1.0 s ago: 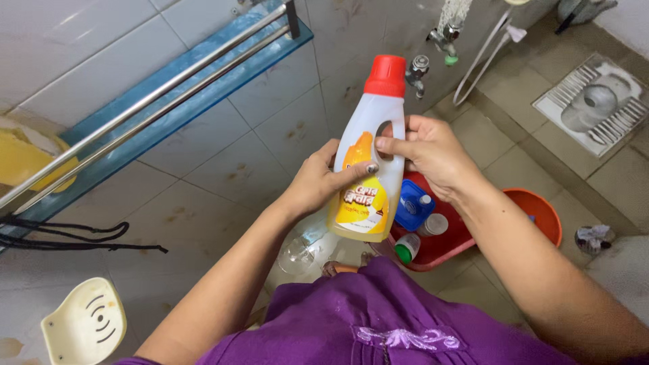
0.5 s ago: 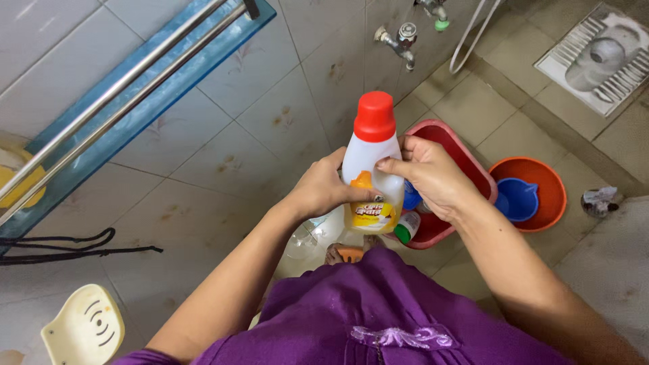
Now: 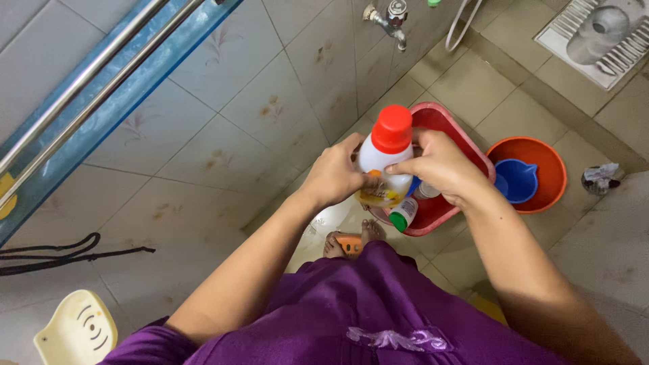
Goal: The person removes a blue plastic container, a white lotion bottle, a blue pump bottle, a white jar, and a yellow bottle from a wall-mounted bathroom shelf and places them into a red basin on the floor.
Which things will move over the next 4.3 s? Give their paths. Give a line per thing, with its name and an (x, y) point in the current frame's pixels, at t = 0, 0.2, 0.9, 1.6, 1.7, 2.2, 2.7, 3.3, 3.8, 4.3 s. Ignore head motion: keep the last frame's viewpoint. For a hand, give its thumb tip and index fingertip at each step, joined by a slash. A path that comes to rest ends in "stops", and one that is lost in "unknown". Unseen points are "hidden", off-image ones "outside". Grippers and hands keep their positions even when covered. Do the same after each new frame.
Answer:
white detergent bottle with red cap and yellow label: (386, 160) (409, 149) (458, 120) (455, 117) (454, 117) (457, 122) (454, 125) (450, 136) (439, 157) (439, 157)
left hand: (377, 183)/(368, 146) (380, 153)/(374, 139) (376, 179)/(372, 171) (377, 165)/(370, 155) (380, 164)/(372, 155) (378, 159)/(373, 155) (377, 167)/(376, 165) (376, 169)/(374, 168) (380, 168)/(378, 165) (375, 175)/(372, 174)
right hand: (389, 172)/(386, 142) (402, 160)/(407, 136) (456, 127)/(465, 108) (452, 120)/(466, 105) (453, 120)/(469, 106) (453, 124)/(458, 111) (447, 126)/(451, 120) (452, 135)/(451, 129) (463, 150)/(463, 142) (434, 170)/(432, 160)

